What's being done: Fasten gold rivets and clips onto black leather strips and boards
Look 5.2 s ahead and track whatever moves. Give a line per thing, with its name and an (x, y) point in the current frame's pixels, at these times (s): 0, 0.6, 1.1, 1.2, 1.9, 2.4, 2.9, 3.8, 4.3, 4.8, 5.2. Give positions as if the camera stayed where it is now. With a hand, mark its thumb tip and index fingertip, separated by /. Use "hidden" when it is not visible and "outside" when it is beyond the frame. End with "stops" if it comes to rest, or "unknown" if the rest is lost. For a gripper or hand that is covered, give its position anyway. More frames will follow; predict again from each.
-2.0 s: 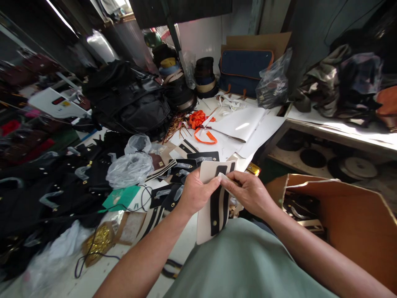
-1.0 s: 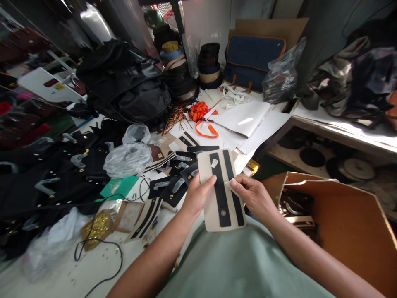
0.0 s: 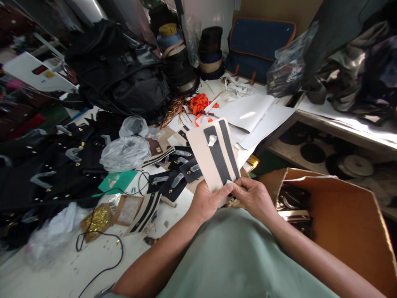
black and beige striped panel with handle: (215, 155) (208, 154) (205, 152) (210, 153) (361, 221) hidden hidden hidden hidden hidden hidden
black and beige striped panel with handle: (193, 170) (193, 170) (193, 170) (193, 170) (193, 170) (193, 170) (204, 161) (231, 172) (235, 178) (233, 178) (231, 179)
small white sticker sheet: (230, 185) (225, 181) (217, 208) (229, 197) (256, 199) (247, 191) (238, 186) (248, 166) (246, 164) (245, 165) (245, 168)
left hand: (231, 184)/(229, 175) (225, 180)/(220, 170) (219, 168)/(215, 163) (221, 166)/(217, 160) (236, 172)/(237, 166) (209, 173)/(210, 158) (210, 173)/(207, 158) (234, 168)/(239, 162) (240, 170)/(244, 162) (247, 162)/(244, 162) (247, 165)/(242, 165)
right hand: (228, 183)/(235, 195) (225, 184)/(230, 194) (221, 206)/(232, 216) (227, 203)/(236, 214) (256, 200)/(250, 199) (247, 190)/(247, 193) (236, 183)/(236, 188) (248, 164)/(244, 171) (243, 161)/(248, 171) (242, 165)/(250, 176) (244, 168)/(246, 177)

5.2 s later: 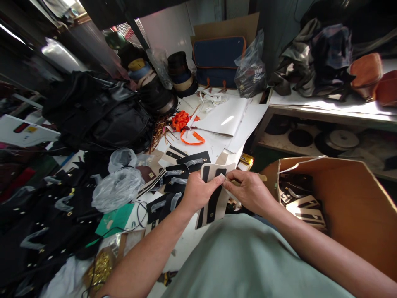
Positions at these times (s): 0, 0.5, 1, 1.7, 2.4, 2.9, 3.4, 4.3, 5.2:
black and beige striped panel with handle: (213, 195) (213, 190) (226, 192) (223, 184) (229, 179) (231, 174) (236, 167) hidden hidden
black and beige striped panel with handle: (177, 183) (177, 183) (177, 183) (177, 183) (177, 183) (177, 183) (177, 183) (177, 183) (180, 175)
small white sticker sheet: (226, 180) (230, 189) (239, 189) (239, 215) (247, 215) (247, 206) (252, 241) (244, 203) (222, 194)
left hand: (225, 178)/(223, 177) (210, 164)/(208, 163) (223, 189)/(220, 182) (225, 203)/(227, 198) (246, 213)/(241, 203) (247, 204)/(240, 196) (243, 185)/(237, 180) (195, 195)/(197, 184) (186, 182)/(188, 172)
right hand: (224, 180)/(229, 188) (227, 191)/(232, 196) (236, 191)/(241, 195) (239, 214)/(248, 219) (248, 218)/(253, 222) (249, 210)/(259, 220) (258, 239)/(274, 246) (244, 199)/(248, 205) (222, 196)/(228, 206)

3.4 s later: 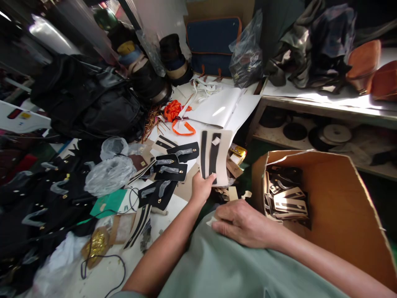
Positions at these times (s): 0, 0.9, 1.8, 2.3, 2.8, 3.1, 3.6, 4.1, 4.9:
black and beige striped panel with handle: (171, 171) (171, 171) (164, 164) (185, 188) (196, 190) (197, 188) (201, 188) (202, 180) (210, 177)
small white sticker sheet: (212, 222) (215, 190) (196, 181) (197, 175) (205, 173) (209, 174) (212, 173) (216, 176) (220, 177)
left hand: (218, 174)/(215, 170) (179, 183)/(182, 173) (172, 171)/(174, 162) (190, 175)/(194, 170) (203, 179)/(207, 169) (206, 173)/(209, 168) (210, 170)/(210, 169) (198, 156)/(199, 154) (218, 197)/(220, 193)
right hand: (217, 220)/(231, 226) (214, 187)/(219, 192) (194, 183)/(201, 193) (193, 175)/(201, 181) (202, 172)/(210, 180) (206, 171)/(212, 182) (210, 173)/(222, 184) (214, 181)/(220, 189) (220, 178)/(228, 188)

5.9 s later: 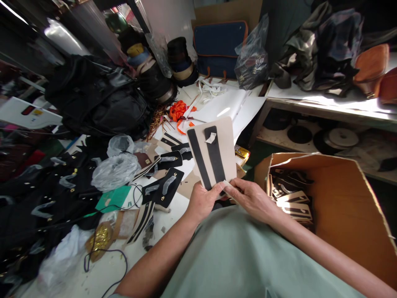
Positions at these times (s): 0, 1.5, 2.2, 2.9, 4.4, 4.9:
black and beige striped panel with handle: (213, 155) (347, 202) hidden hidden hidden hidden
black and beige striped panel with handle: (168, 186) (168, 186) (168, 186) (166, 185) (188, 186) (191, 184)
small white sticker sheet: (226, 185) (238, 192) (201, 191) (196, 184) (196, 172) (200, 175)
left hand: (226, 183)/(226, 181) (239, 154)/(239, 154) (178, 191)/(177, 183) (175, 187)/(171, 175) (189, 170)/(195, 165) (195, 172)/(199, 167)
right hand: (226, 187)/(232, 199) (237, 194)/(234, 191) (197, 193)/(202, 194) (192, 182)/(201, 191) (193, 172)/(200, 181) (197, 169)/(201, 180)

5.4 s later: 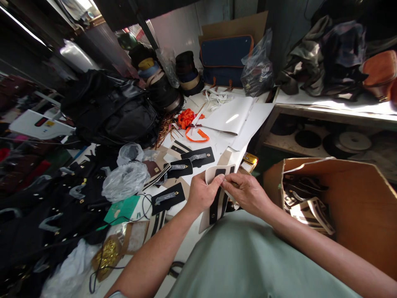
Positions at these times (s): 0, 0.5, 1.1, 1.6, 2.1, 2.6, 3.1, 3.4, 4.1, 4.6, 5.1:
black and beige striped panel with handle: (215, 197) (219, 192) (238, 197) (220, 174) (229, 163) (232, 160) (305, 144) (359, 186) hidden hidden hidden
black and beige striped panel with handle: (198, 156) (198, 156) (198, 156) (198, 156) (198, 156) (198, 156) (198, 156) (198, 156) (198, 156) (198, 156) (217, 181)
small white sticker sheet: (225, 181) (234, 191) (245, 186) (248, 193) (251, 192) (252, 192) (275, 203) (278, 197) (245, 184) (234, 176) (230, 173)
left hand: (224, 176)/(224, 178) (211, 161)/(210, 161) (237, 205)/(238, 199) (231, 187)/(229, 179) (257, 195)/(248, 185) (251, 185)/(246, 182) (312, 173)/(300, 164) (254, 165)/(253, 159) (207, 164)/(205, 154) (205, 166)/(205, 151) (206, 166)/(211, 163)
right hand: (222, 182)/(231, 194) (232, 189)/(235, 195) (244, 187)/(247, 195) (249, 192)/(259, 201) (251, 189)/(259, 203) (253, 196)/(268, 204) (275, 204)/(274, 212) (278, 195)/(277, 202) (241, 182)/(247, 194) (230, 175)/(237, 185) (224, 172)/(236, 179)

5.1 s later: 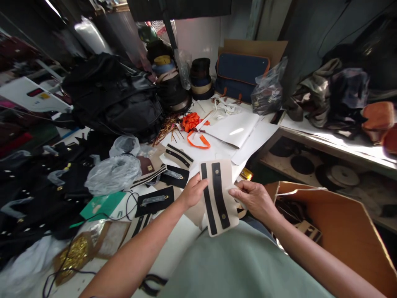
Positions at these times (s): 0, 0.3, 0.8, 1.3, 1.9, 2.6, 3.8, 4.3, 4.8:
black and beige striped panel with handle: (219, 197) (234, 222) (253, 246) (259, 252) (247, 220) (223, 190) (208, 164) (227, 158) (351, 202)
small white sticker sheet: (233, 191) (231, 185) (237, 191) (235, 189) (238, 197) (241, 190) (227, 196) (217, 237) hidden
left hand: (209, 179)/(214, 176) (219, 183)/(227, 181) (234, 191)/(234, 182) (234, 187)/(232, 186) (216, 170)/(216, 169) (225, 203)/(229, 196) (225, 193)/(223, 186) (225, 177)/(222, 174) (281, 189)/(277, 172)
right hand: (229, 190)/(239, 199) (229, 187)/(239, 197) (233, 185)/(237, 198) (231, 193)/(246, 204) (234, 199)/(242, 209) (240, 190)/(244, 198) (226, 201)/(237, 213) (224, 229)/(236, 240) (243, 202)/(241, 207)

